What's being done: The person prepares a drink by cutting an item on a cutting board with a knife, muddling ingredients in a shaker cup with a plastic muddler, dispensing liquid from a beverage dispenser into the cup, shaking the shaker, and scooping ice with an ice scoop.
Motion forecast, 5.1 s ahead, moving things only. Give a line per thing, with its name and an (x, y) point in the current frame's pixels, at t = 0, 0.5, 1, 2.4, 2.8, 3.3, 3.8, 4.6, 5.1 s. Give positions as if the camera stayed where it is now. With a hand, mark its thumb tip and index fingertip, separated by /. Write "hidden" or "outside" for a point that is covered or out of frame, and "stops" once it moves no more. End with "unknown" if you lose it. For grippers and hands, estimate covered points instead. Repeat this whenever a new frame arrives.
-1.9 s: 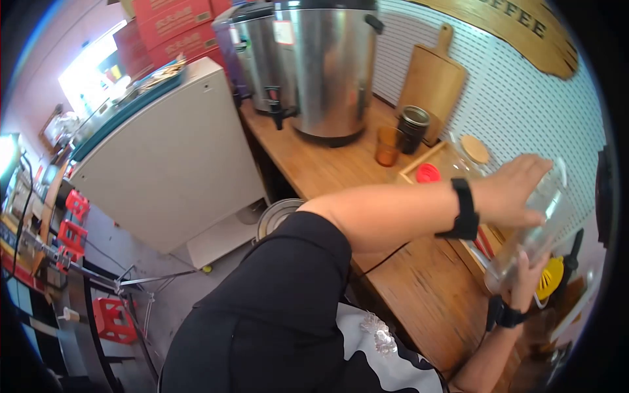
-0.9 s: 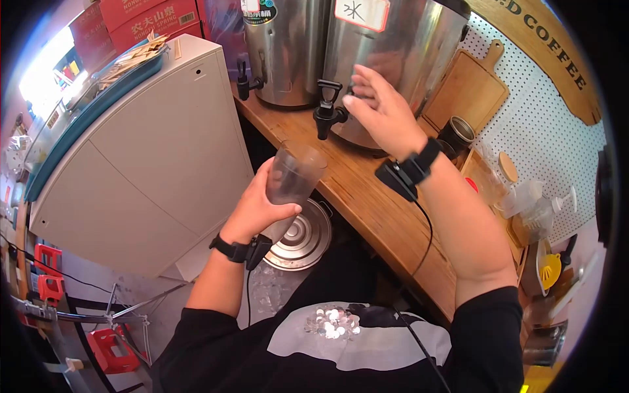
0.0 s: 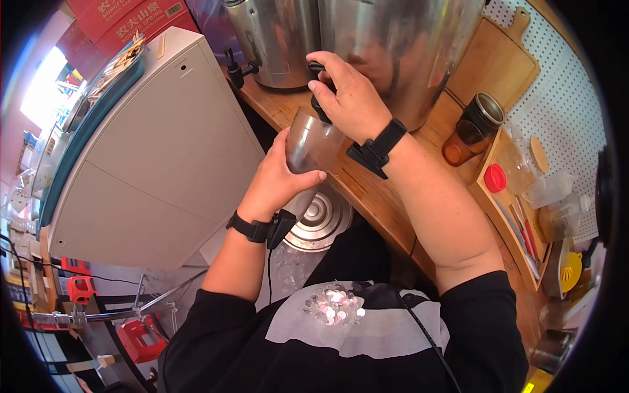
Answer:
black dispenser tap lever: (318, 71) (317, 72) (317, 74) (323, 85) (315, 74) (316, 73) (316, 72) (313, 73) (350, 83)
right hand: (315, 84)/(314, 58) (314, 82)/(312, 58) (313, 79)/(314, 52) (313, 84)/(313, 55) (312, 87)/(310, 58) (315, 89)/(313, 61) (314, 88)/(311, 60) (310, 89)/(303, 62) (343, 114)/(339, 67)

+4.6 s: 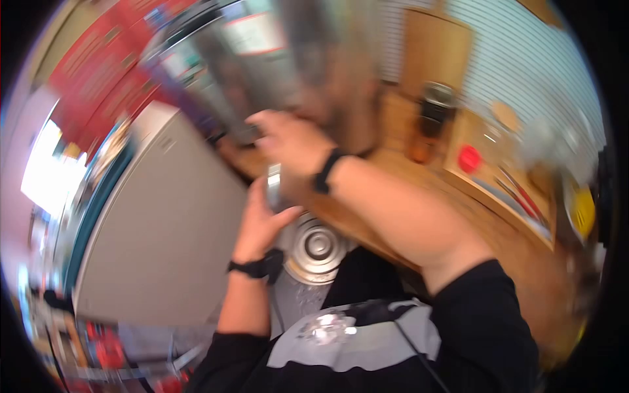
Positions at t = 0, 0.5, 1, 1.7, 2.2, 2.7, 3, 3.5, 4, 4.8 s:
clear plastic shaker cup: (285, 189) (283, 193) (333, 252) (561, 241) (557, 228) (553, 236) (553, 231) (554, 230) (591, 242) (591, 242)
frosted domed shaker lid: hidden (568, 195) (568, 195) (568, 195) (568, 195) (566, 191) (569, 193) (593, 189) hidden (588, 211)
black dispenser tap lever: (259, 128) (283, 128) (282, 123) stops
left hand: (298, 210)/(270, 175) (291, 208)/(268, 177) (324, 264)/(295, 202) (545, 292)/(534, 216) (553, 273)/(542, 189) (544, 286)/(546, 200) (548, 282)/(545, 198) (544, 283)/(548, 199) (563, 287)/(593, 173) (591, 246)/(595, 188)
right hand: (264, 141)/(252, 119) (293, 155)/(277, 116) (519, 264)/(516, 245) unknown

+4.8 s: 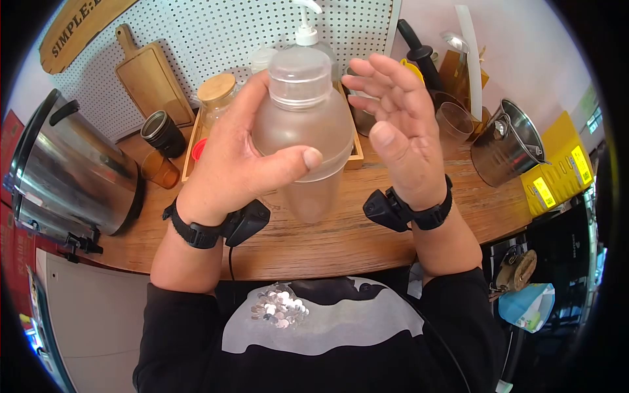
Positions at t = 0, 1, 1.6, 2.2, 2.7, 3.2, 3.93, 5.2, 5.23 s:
clear plastic shaker cup: (313, 185) (325, 131) (362, 151) (310, 93) (325, 140) (313, 89) (312, 97) (318, 101) (331, 108)
frosted domed shaker lid: (302, 110) (433, 62) (523, 219) (430, 64) (462, 270) (420, 51) (410, 58) (459, 120) (474, 180)
left hand: (317, 154)/(296, 70) (297, 198)/(288, 125) (255, 92)/(285, 72) (256, 86)/(279, 85) (235, 77)/(264, 69) (252, 81)/(276, 81) (256, 82)/(280, 81) (247, 77)/(275, 77) (242, 78)/(272, 77)
right hand: (371, 122)/(374, 54) (381, 114)/(443, 29) (438, 113)/(436, 42) (452, 80)/(475, 57) (361, 96)/(354, 49) (460, 89)/(458, 50) (450, 70)/(435, 36) (423, 57)/(395, 67) (415, 56)/(388, 63)

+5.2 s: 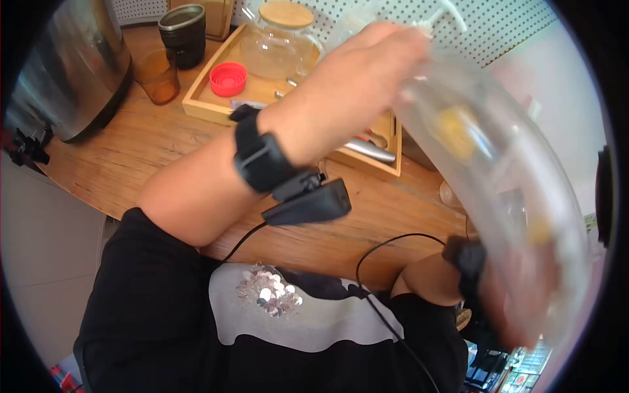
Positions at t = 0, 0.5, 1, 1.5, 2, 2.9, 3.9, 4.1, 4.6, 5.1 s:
clear plastic shaker cup: (486, 157) (490, 184) (446, 111) (484, 168) (486, 172) (505, 153) (463, 110) (506, 147) (490, 145) (471, 112)
frosted domed shaker lid: (545, 290) (525, 336) (546, 176) (548, 290) (543, 311) (552, 288) (552, 210) (538, 266) (535, 272) (550, 199)
left hand: (403, 35)/(421, 59) (411, 49)/(426, 64) (374, 43)/(389, 52) (401, 46)/(419, 56) (394, 37)/(413, 50) (442, 48)/(432, 42) (393, 28)/(404, 43) (426, 34)/(435, 49) (407, 38)/(420, 53) (406, 54)/(411, 55)
right hand: (556, 174)/(522, 144) (536, 195)/(534, 161) (535, 180)/(555, 161) (543, 213)/(550, 191) (565, 195)/(554, 156) (519, 182)/(540, 182) (536, 204)/(551, 216) (537, 225)/(549, 235) (533, 219)/(550, 223) (544, 218)/(556, 208)

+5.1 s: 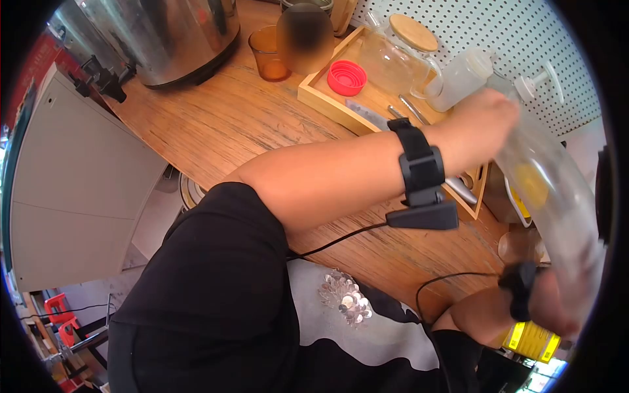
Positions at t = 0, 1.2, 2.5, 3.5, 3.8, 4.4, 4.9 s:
clear plastic shaker cup: (548, 192) (563, 224) (540, 195) (572, 244) (566, 230) (560, 219) (534, 181)
frosted domed shaker lid: (578, 290) (552, 340) (575, 289) (544, 361) (542, 357) (544, 345) (570, 278)
left hand: (520, 126)/(520, 125) (539, 139)/(536, 138) (513, 118)/(517, 126) (573, 213)/(563, 153) (558, 162)/(537, 133) (543, 149)/(532, 126) (517, 114)/(517, 120)

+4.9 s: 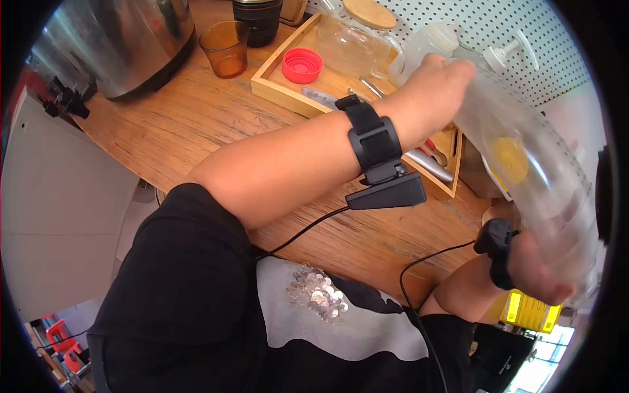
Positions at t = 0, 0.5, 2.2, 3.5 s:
clear plastic shaker cup: (516, 152) (546, 180) (554, 217) (551, 218)
frosted domed shaker lid: (568, 255) (566, 294) (539, 340) (531, 347)
left hand: (489, 79)/(490, 87) (520, 132)/(512, 121) (546, 165)/(535, 158) (546, 155)/(517, 106)

